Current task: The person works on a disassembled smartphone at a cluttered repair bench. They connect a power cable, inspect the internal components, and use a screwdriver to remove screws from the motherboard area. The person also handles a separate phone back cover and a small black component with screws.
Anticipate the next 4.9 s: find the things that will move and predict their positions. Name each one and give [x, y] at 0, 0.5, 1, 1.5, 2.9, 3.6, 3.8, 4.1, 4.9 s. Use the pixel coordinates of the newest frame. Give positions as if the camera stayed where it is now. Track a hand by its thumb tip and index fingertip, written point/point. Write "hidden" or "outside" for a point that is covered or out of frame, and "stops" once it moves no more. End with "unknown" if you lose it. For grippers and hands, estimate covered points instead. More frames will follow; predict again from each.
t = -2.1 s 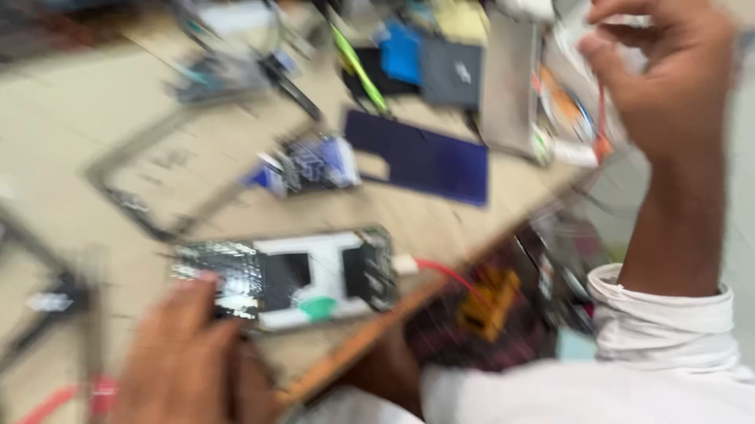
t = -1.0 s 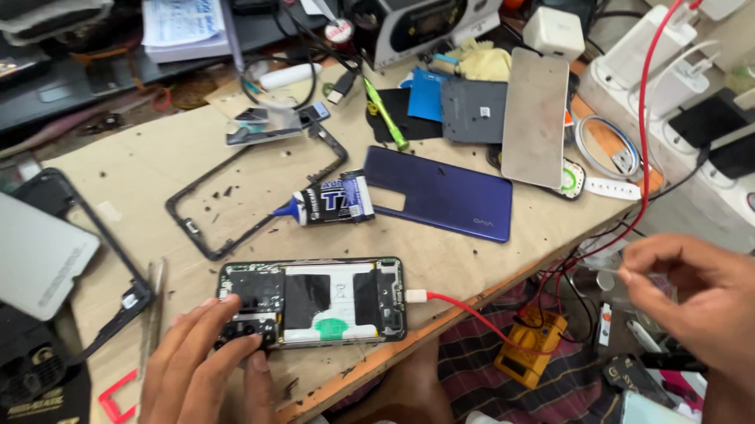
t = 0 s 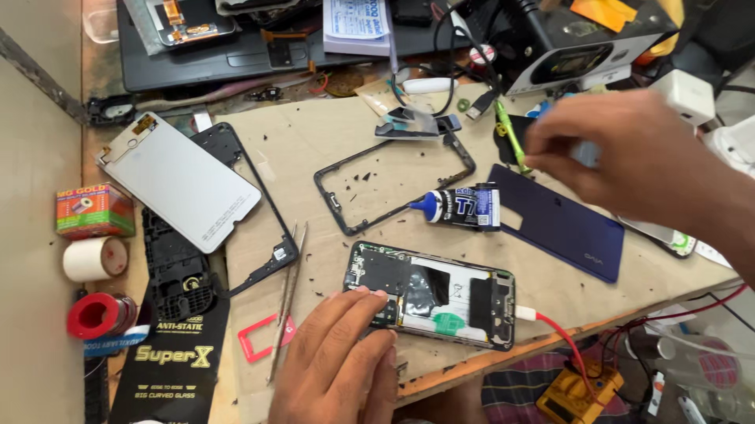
opened smartphone: [429, 296] [424, 289] [421, 292] [437, 322] [430, 285] [431, 284] [430, 282] [436, 285] [392, 286]
dark phone middle frame: [394, 179] [362, 177] [506, 33] [516, 334] [430, 285] [431, 284] [431, 283] [439, 287] [403, 289]
red charging cable: [564, 337] [564, 337] [564, 337] [564, 337] [564, 337] [564, 337] [564, 337] [564, 337] [528, 335]
left hand: [388, 348]/[384, 339] [397, 352]/[389, 346] [393, 345]/[384, 336] [444, 406]/[353, 220] [376, 330]/[320, 220] [383, 287]/[337, 238] [373, 247]/[336, 235] [368, 232]/[349, 245] [326, 219]/[341, 224]
right hand: [536, 169]/[542, 153] [395, 214]/[382, 202] outside [538, 245]/[562, 239] [481, 338]/[483, 247] [482, 341]/[477, 250] [468, 344]/[471, 248] [476, 348]/[479, 250] [528, 362]/[528, 317]

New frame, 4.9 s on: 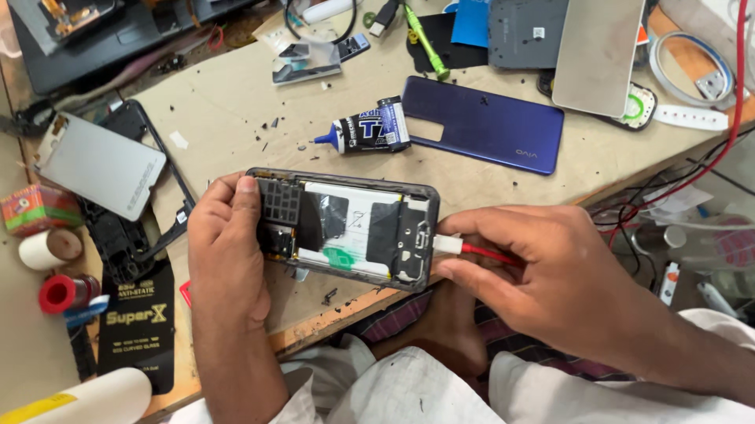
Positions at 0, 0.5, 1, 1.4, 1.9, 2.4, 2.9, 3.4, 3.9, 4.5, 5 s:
opened smartphone: [340, 230] [316, 223] [324, 193] [317, 201] [319, 210] [336, 204] [350, 231] [342, 232] [342, 246] [333, 231] [357, 216]
dark phone middle frame: [340, 230] [317, 223] [324, 193] [317, 201] [320, 205] [336, 198] [351, 229] [343, 230] [348, 246] [343, 220] [365, 218]
red charging cable: [484, 251] [492, 220] [500, 331] stops
left hand: [246, 179]/[268, 181] [230, 181]/[251, 180] [214, 188]/[229, 182] [205, 211]/[211, 200] [197, 212]/[241, 200] [219, 214]/[254, 194] [291, 245]/[290, 237] [298, 247]/[297, 233] [316, 258]/[319, 243] [316, 220]/[318, 208] [305, 269]/[283, 242]
right hand: [449, 274]/[450, 232] [451, 253]/[472, 186] [434, 233]/[438, 249] [441, 223]/[429, 230] [444, 200]/[427, 172] [442, 190]/[436, 177] [449, 201]/[435, 172] [448, 203]/[430, 183] [442, 222]/[432, 202] [327, 229]/[325, 212] [332, 185]/[346, 199]

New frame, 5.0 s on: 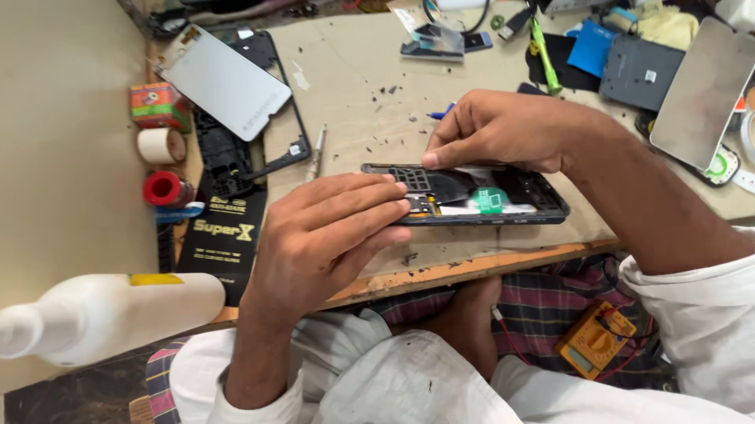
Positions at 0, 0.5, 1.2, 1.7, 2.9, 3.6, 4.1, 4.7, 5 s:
opened smartphone: [462, 196] [451, 188] [443, 194] [426, 186] [465, 168] [481, 177] [493, 206] [463, 161] [439, 149]
dark phone middle frame: [462, 200] [451, 188] [443, 194] [426, 186] [465, 168] hidden hidden hidden hidden
left hand: [413, 229]/[403, 199] [382, 209]/[372, 188] [373, 224]/[363, 189] [381, 213]/[374, 188] [350, 231]/[343, 212] [438, 202]/[440, 159] [476, 215]/[489, 179] [413, 152]/[428, 124] [292, 146]/[291, 109]
right hand: [426, 165]/[430, 181] [544, 192]/[540, 156] [535, 189]/[536, 164] [508, 178]/[501, 158] [387, 225]/[361, 196] [537, 186]/[539, 150] [536, 210]/[544, 174] [503, 188]/[501, 122] [526, 173]/[526, 142]

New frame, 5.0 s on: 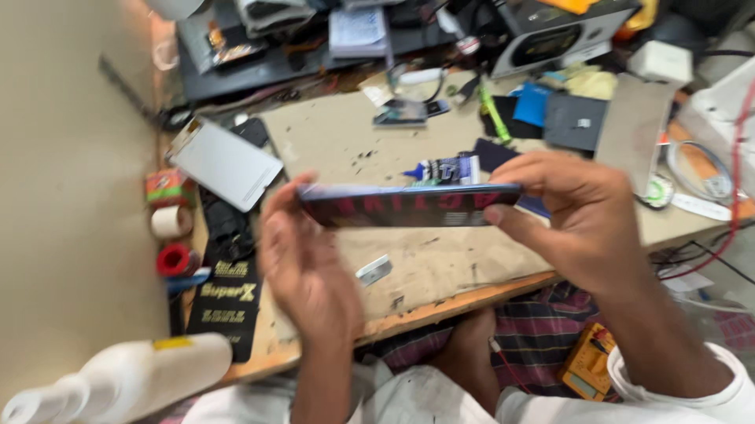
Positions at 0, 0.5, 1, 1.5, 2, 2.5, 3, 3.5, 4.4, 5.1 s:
opened smartphone: [409, 205] [481, 241] [489, 238] [393, 254] [436, 258] [404, 254] [496, 245] [503, 224] [443, 257] [438, 227]
left hand: [284, 215]/[281, 182] [450, 255]/[448, 223] [469, 249]/[472, 221] [348, 257]/[346, 233] [408, 281]/[406, 256] [409, 269]/[396, 227] [460, 268]/[458, 236] [477, 252]/[471, 218] [421, 273]/[413, 257] [415, 246]/[403, 219]
right hand: [485, 218]/[481, 193] [516, 258]/[507, 207] [519, 246]/[530, 216] [443, 257]/[429, 224] [487, 259]/[482, 240] [444, 242]/[428, 213] [536, 244]/[538, 211] [565, 213]/[570, 193] [501, 247]/[497, 233] [483, 224]/[475, 190]

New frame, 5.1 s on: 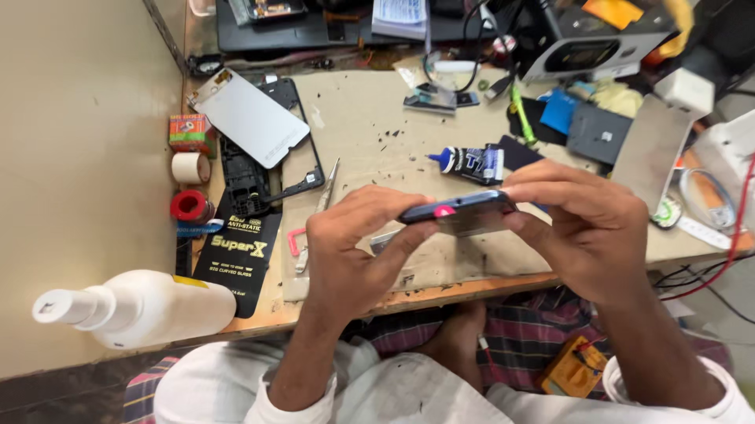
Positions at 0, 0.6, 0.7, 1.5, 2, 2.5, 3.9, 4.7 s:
opened smartphone: [460, 213] [548, 228] [556, 205] [472, 242] [466, 245] [484, 236] [482, 263] [493, 305]
left hand: [435, 229]/[428, 200] [525, 232]/[533, 205] [534, 213]/[539, 174] [446, 250]/[441, 217] [403, 203]/[411, 186] [425, 249]/[421, 212] [411, 227]/[438, 208] [461, 311]/[461, 279]
right hand: [504, 217]/[503, 181] [566, 225]/[579, 198] [590, 209]/[603, 185] [529, 241]/[530, 224] [513, 248]/[512, 233] [511, 248]/[508, 224] [521, 283]/[515, 261] [523, 320]/[509, 288]

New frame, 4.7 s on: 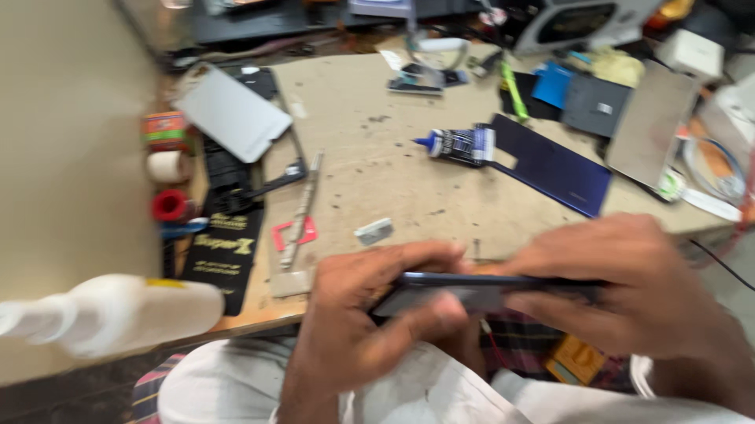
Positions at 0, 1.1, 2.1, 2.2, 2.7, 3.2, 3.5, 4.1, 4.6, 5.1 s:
opened smartphone: [484, 291] [532, 222] [524, 234] [522, 237] [522, 239] [551, 251] [559, 251] [526, 238] [533, 238] [532, 237]
left hand: [448, 300]/[448, 266] [427, 250]/[460, 242] [470, 281]/[501, 275] [472, 284]/[497, 276] [474, 291]/[495, 277] [503, 312]/[511, 269] [516, 318]/[519, 276] [509, 324]/[495, 228] [522, 322]/[513, 251] [519, 320]/[517, 263]
right hand: [518, 305]/[502, 273] [530, 288]/[532, 137] [574, 223]/[531, 127] [575, 234]/[540, 123] [576, 253]/[548, 117] [614, 272]/[564, 109] [616, 280]/[560, 113] [587, 285]/[508, 122] [594, 278]/[503, 127] [586, 275]/[504, 122]

